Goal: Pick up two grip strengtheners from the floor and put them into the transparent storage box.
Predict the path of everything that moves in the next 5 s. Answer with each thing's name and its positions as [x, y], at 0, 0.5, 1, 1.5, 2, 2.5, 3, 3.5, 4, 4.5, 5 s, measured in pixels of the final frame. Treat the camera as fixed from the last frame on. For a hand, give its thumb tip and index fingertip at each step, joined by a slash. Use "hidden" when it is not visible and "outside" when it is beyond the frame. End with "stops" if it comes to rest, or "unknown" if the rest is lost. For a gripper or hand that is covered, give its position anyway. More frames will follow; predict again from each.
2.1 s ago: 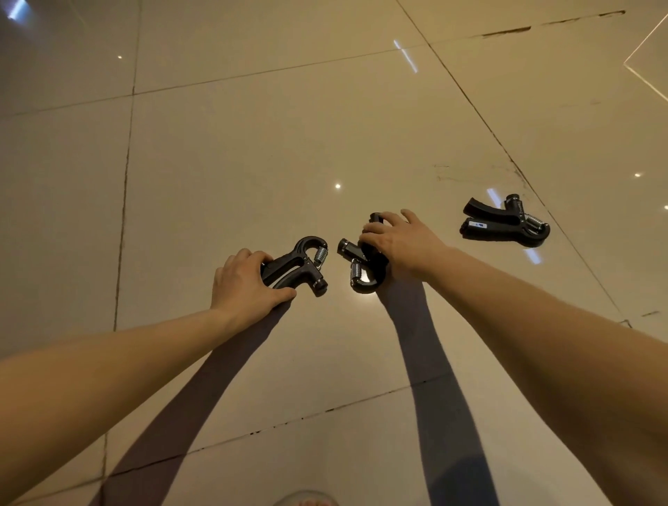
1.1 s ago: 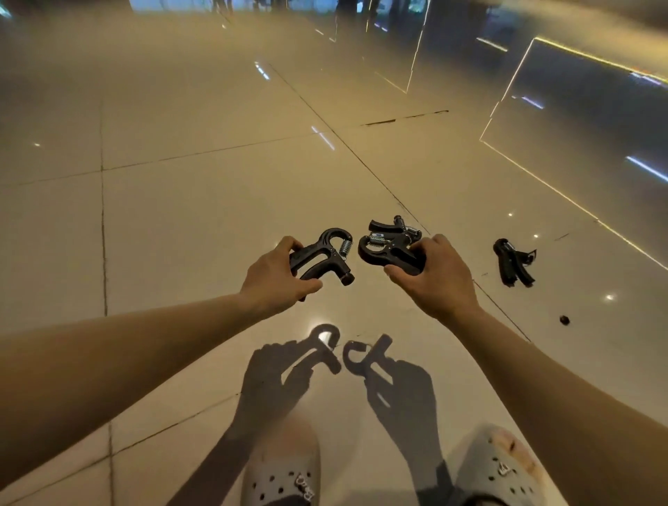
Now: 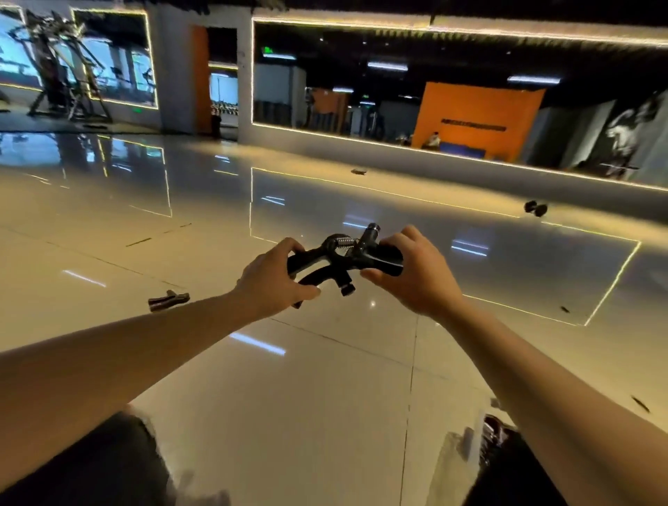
black grip strengthener: [324, 266] [481, 353] [495, 368] [497, 396] [493, 395] [503, 397] [509, 402] [524, 425] [521, 430] [519, 434] [521, 484]
black grip strengthener: [367, 252] [575, 352] [605, 422] [528, 475] [516, 466] [515, 469] [531, 463] stops
left hand: [323, 290]/[306, 256] [478, 382]/[463, 336] [489, 386]/[482, 351] [488, 407]/[487, 380] [487, 408]/[484, 382] [495, 409]/[492, 384] [505, 417]/[497, 391] [517, 376]/[513, 377] [501, 393]/[504, 402] [495, 411]/[498, 420] [496, 444]/[495, 420]
right hand: [361, 271]/[377, 247] [557, 367]/[572, 341] [598, 440]/[613, 413] [532, 496]/[541, 471] [516, 481]/[528, 459] [516, 483]/[522, 460] [540, 415]/[529, 420] [543, 419]/[534, 411] [538, 415]/[542, 402] [513, 451]/[528, 411] [521, 503]/[524, 450]

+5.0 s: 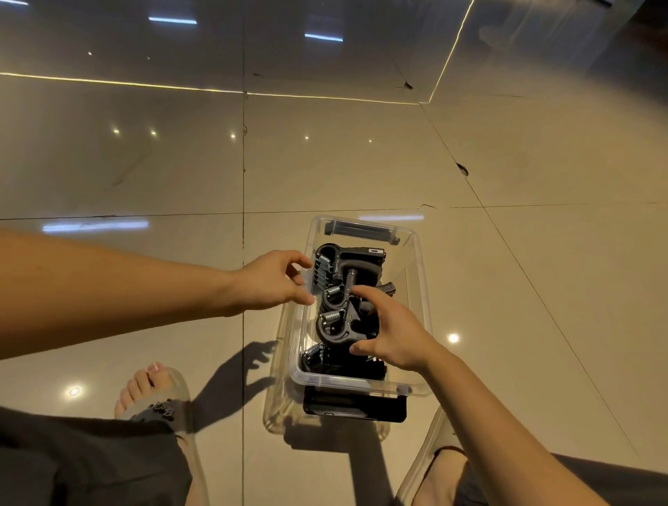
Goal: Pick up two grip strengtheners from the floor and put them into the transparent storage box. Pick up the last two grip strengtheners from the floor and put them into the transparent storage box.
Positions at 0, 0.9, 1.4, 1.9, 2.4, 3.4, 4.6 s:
black grip strengthener: [348, 324] [335, 353] [328, 352] [335, 351] [329, 350] hidden hidden
left hand: [313, 300]/[315, 265] [303, 361]/[307, 272] [302, 362]/[306, 273] [303, 362]/[305, 273] [296, 362]/[306, 276] outside outside
right hand: [347, 346]/[351, 284] [335, 369]/[328, 315] [331, 364]/[320, 309] [346, 343]/[354, 310] [343, 338]/[352, 314] outside outside

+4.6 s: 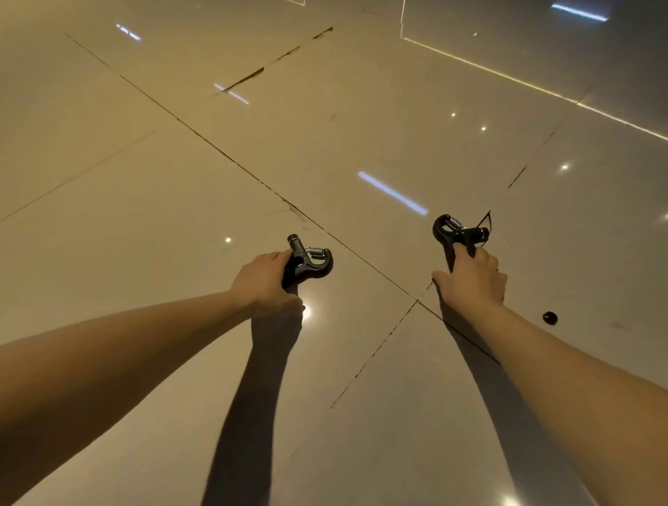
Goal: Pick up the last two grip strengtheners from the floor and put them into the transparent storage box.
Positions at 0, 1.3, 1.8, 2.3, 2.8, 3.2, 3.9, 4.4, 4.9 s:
black grip strengthener: [304, 264] [417, 482] hidden hidden hidden hidden hidden hidden hidden
black grip strengthener: [458, 239] [632, 486] hidden hidden hidden hidden hidden hidden hidden
left hand: [304, 305]/[296, 267] [403, 499]/[386, 428] unknown
right hand: [436, 272]/[457, 251] outside/[625, 476] unknown

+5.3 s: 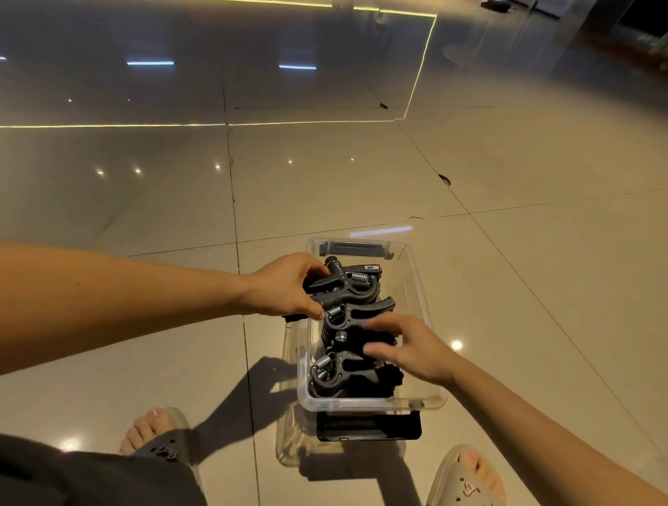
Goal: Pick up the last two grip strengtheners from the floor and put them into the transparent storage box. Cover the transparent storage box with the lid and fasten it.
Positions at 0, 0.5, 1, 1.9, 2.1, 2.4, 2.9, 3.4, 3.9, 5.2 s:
black grip strengthener: [342, 288] [367, 280] [365, 298] [360, 286] [357, 297] [353, 308] [351, 311] [354, 314] [354, 314] hidden
left hand: [327, 312]/[332, 282] [362, 261]/[354, 243] [357, 250]/[367, 247] [332, 275]/[336, 278] [320, 293]/[317, 264] [318, 310]/[305, 262] [315, 316]/[302, 264] [317, 312]/[307, 252] [561, 347]/[552, 277] outside
right hand: [365, 345]/[360, 325] [398, 254]/[381, 263] [376, 253]/[359, 270] [361, 306]/[367, 269] [364, 314]/[366, 280] [361, 322]/[357, 289] [361, 323]/[356, 295] [389, 298]/[388, 279] outside outside

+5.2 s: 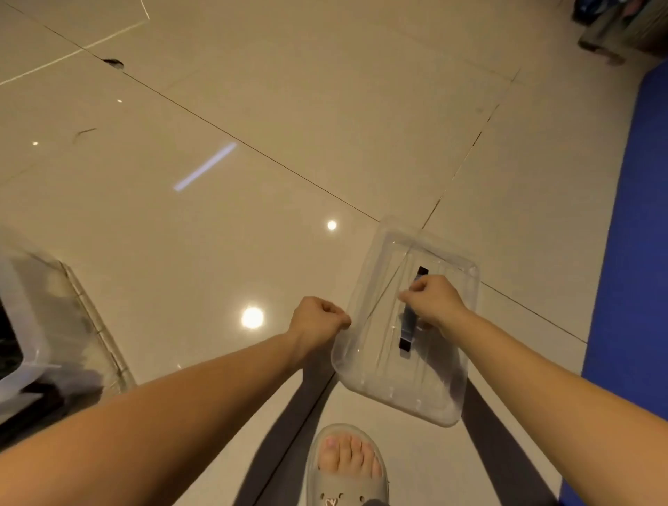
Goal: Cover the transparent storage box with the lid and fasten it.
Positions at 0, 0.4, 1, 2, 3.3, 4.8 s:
transparent lid with black handle: [409, 318] [276, 285] hidden outside outside outside
transparent storage box with black latches: [42, 344] [42, 344] [42, 344] [42, 344] outside outside
left hand: [345, 325]/[346, 324] [257, 256]/[256, 252] unknown
right hand: [399, 295]/[406, 302] [289, 190]/[311, 220] outside outside outside outside/[10, 279]

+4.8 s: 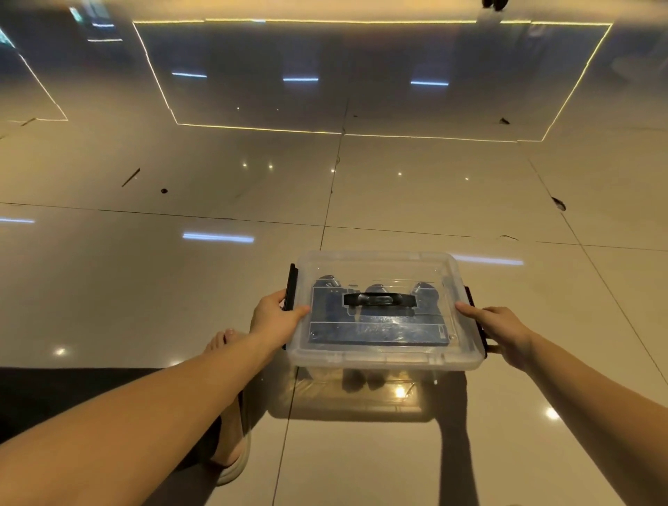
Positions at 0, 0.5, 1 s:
left hand: [309, 305]/[294, 288] [308, 295]/[297, 279] [305, 289]/[299, 277]

